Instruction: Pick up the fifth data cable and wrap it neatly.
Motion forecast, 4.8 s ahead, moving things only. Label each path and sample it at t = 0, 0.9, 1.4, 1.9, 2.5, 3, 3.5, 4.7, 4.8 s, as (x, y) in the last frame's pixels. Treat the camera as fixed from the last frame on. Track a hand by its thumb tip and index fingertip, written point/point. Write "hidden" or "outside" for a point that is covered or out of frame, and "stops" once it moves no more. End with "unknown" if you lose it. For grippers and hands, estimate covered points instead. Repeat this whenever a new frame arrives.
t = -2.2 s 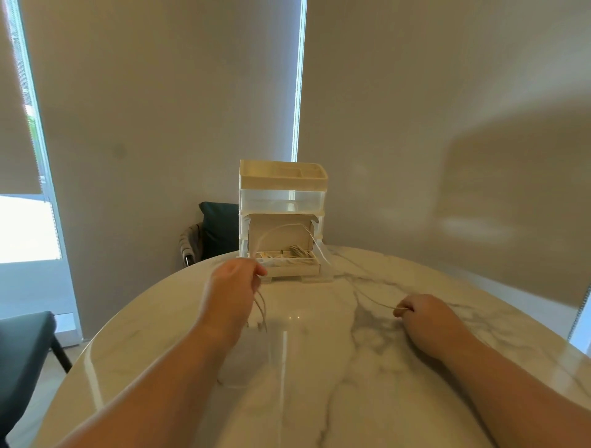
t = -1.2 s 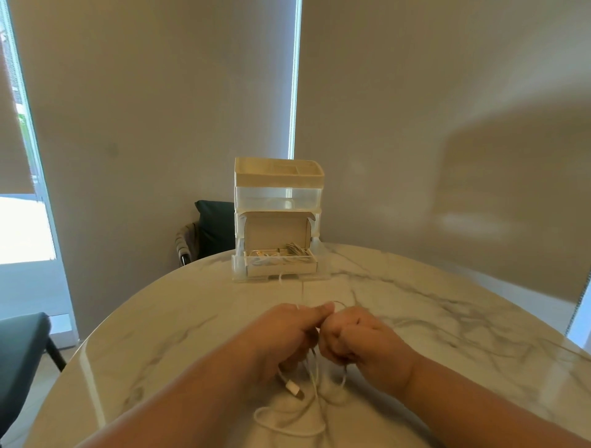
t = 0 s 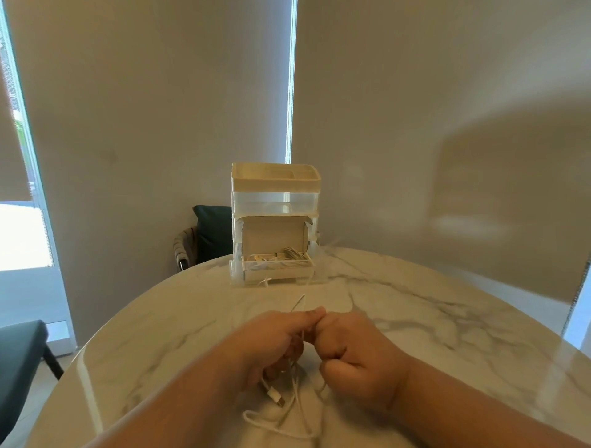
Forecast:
white data cable: (297, 356) (284, 315) (321, 340) (355, 341) (312, 308) (312, 315) (325, 322) (304, 307) (307, 303)
left hand: (323, 305)/(322, 343) (300, 317)/(305, 340) (339, 348)/(342, 372) (379, 367)/(384, 390) (329, 331)/(317, 354) (328, 315)/(340, 321) (300, 317)/(301, 326) (310, 323)/(320, 324) (307, 324)/(323, 321)
right hand: (325, 359)/(344, 359) (403, 309)/(408, 287) (369, 318)/(359, 299) (337, 309)/(346, 314) (367, 298)/(360, 296) (373, 316)/(353, 301) (422, 285)/(418, 291) (416, 278)/(413, 281) (414, 289)/(418, 277)

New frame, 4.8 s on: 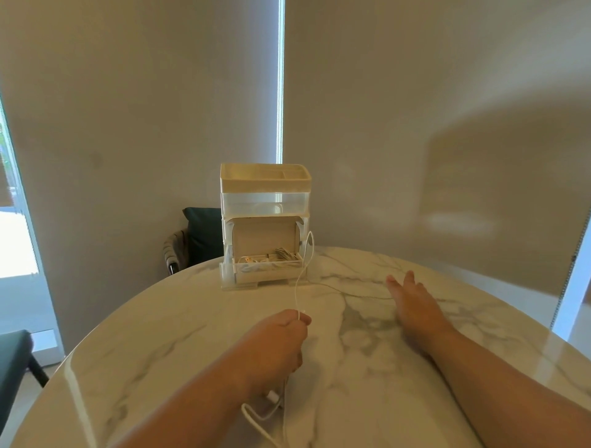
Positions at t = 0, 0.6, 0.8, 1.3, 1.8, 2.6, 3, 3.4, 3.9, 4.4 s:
white data cable: (297, 305) (332, 319) (368, 337) (321, 319) (321, 304) (310, 306) (303, 308) (295, 303) (292, 305) (299, 279)
left hand: (298, 326)/(314, 323) (328, 336)/(337, 328) (288, 315)/(288, 330) (272, 292)/(289, 286) (305, 308)/(317, 297) (300, 297)/(312, 296) (280, 279)/(311, 292) (278, 282)/(306, 280) (286, 281)/(310, 280) (280, 280)/(285, 281)
right hand: (405, 287)/(409, 275) (324, 299)/(317, 321) (385, 272)/(367, 290) (372, 288)/(384, 265) (331, 309)/(323, 315) (317, 326)/(316, 312) (319, 328)/(315, 338) (314, 333)/(314, 350) (317, 334)/(308, 349) (308, 336)/(300, 347)

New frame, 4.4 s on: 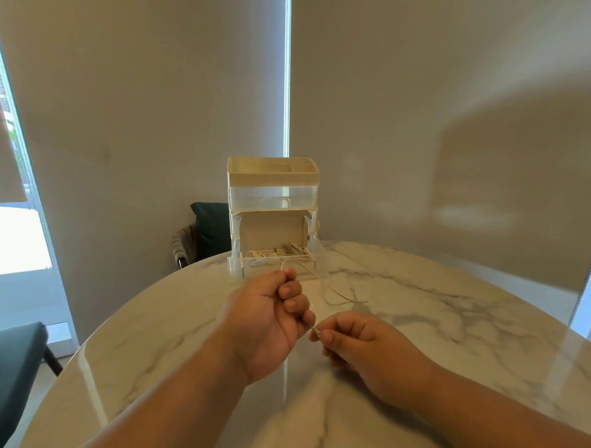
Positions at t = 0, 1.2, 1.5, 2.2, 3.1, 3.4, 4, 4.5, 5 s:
white data cable: (309, 272) (320, 271) (318, 270) (327, 268) (330, 285) (337, 284) (333, 287) (322, 288) (343, 299)
left hand: (290, 274)/(295, 274) (296, 277)/(316, 272) (291, 272)/(309, 273) (296, 278)/(300, 284) (297, 300)/(299, 305) (312, 299)/(312, 307) (306, 302)/(316, 317) (291, 286)/(299, 294) (308, 322)/(315, 331)
right hand: (318, 330)/(310, 342) (337, 312)/(323, 332) (332, 311)/(319, 328) (328, 326)/(320, 338) (372, 279)/(357, 261) (359, 299)/(345, 294) (360, 302)/(349, 305) (348, 307)/(334, 310) (368, 294)/(359, 295)

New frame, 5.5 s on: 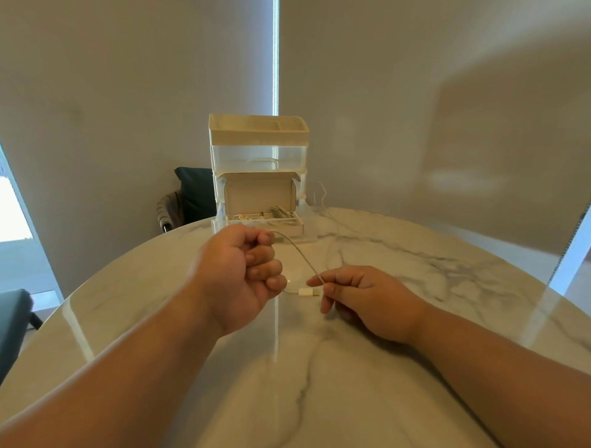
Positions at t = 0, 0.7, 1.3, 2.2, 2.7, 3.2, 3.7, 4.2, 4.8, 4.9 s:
white data cable: (300, 252) (283, 276) (285, 282) (316, 292) (322, 283) (307, 280) (304, 263) (287, 272) (290, 266) (293, 264)
left hand: (262, 237)/(264, 242) (260, 231)/(275, 224) (286, 256)/(294, 243) (318, 308)/(330, 306) (318, 297)/(328, 310) (295, 267)/(295, 286) (289, 246)/(293, 252) (285, 231)/(298, 229) (279, 230)/(293, 227) (279, 235)/(294, 230)
right hand: (326, 284)/(313, 294) (299, 310)/(279, 295) (305, 297)/(315, 312) (323, 281)/(318, 284) (329, 274)/(321, 273) (331, 273)/(324, 281) (326, 284)/(308, 293) (307, 303)/(301, 315) (299, 280)/(301, 298) (297, 283)/(303, 304)

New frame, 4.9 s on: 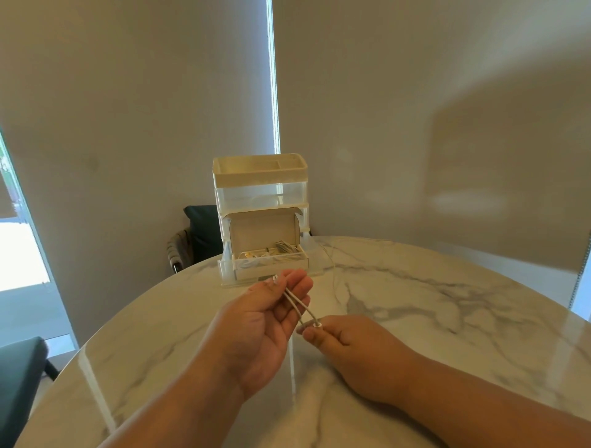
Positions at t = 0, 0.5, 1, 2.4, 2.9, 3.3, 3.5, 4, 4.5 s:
white data cable: (296, 306) (293, 312) (275, 296) (300, 319) (307, 329) (319, 343) (316, 349) (322, 347) (322, 340)
left hand: (280, 278)/(295, 271) (272, 287)/(286, 279) (256, 276)/(268, 266) (311, 332)/(316, 327) (303, 350)/(316, 351) (336, 371)/(338, 359) (339, 377)/(335, 360) (318, 373)/(339, 357) (326, 352)/(338, 349)
right hand: (301, 326)/(309, 347) (297, 343)/(300, 351) (284, 360)/(270, 329) (301, 348)/(282, 342) (303, 361)/(300, 361) (320, 353)/(310, 349) (319, 350)/(313, 359) (325, 330)/(322, 333) (329, 329)/(319, 338)

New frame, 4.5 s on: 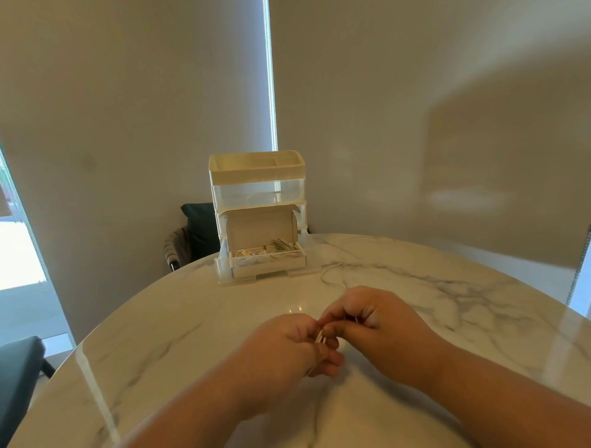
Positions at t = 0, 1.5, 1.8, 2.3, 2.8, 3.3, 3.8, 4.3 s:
white data cable: (319, 339) (310, 319) (306, 314) (299, 314) (308, 318) (312, 315) (297, 347) (302, 350)
left hand: (324, 350)/(335, 348) (293, 302)/(295, 322) (287, 292)/(290, 310) (299, 291)/(321, 300) (307, 294)/(329, 303) (296, 293)/(310, 302) (312, 327)/(330, 339) (314, 317)/(329, 330)
right hand: (326, 328)/(316, 336) (327, 311)/(316, 321) (320, 305)/(307, 300) (295, 337)/(305, 293) (315, 342)/(307, 326) (312, 328)/(311, 306) (354, 303)/(333, 306) (352, 305)/(330, 308)

